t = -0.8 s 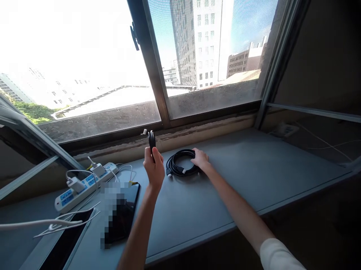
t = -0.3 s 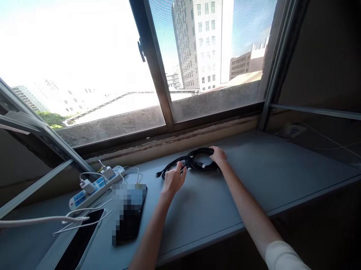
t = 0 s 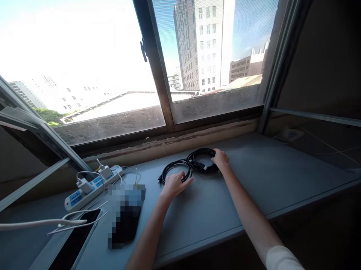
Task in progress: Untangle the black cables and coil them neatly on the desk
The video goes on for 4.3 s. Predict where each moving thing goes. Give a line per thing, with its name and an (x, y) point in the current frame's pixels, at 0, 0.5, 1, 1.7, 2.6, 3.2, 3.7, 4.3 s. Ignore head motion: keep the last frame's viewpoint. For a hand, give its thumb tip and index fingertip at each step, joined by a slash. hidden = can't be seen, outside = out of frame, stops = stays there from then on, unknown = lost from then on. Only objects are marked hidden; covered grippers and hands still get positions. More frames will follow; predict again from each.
thin black cable coil: (175, 171) (169, 170) (195, 160) (178, 163) (151, 168) (129, 146) (111, 135) (136, 141)
thick black cable coil: (204, 161) (204, 161) (197, 165) (178, 167) (152, 173) (149, 171) stops
left hand: (192, 179)/(185, 181) (181, 171)/(179, 175) (209, 166)/(207, 168) (192, 176)/(186, 168) (163, 166)/(164, 169) (116, 147)/(124, 147) unknown
right hand: (211, 155)/(213, 153) (212, 155)/(214, 151) (208, 150)/(210, 151) (197, 154)/(197, 153) (188, 167)/(186, 167) (165, 151)/(164, 152) (167, 125)/(160, 124) (202, 114)/(190, 112)

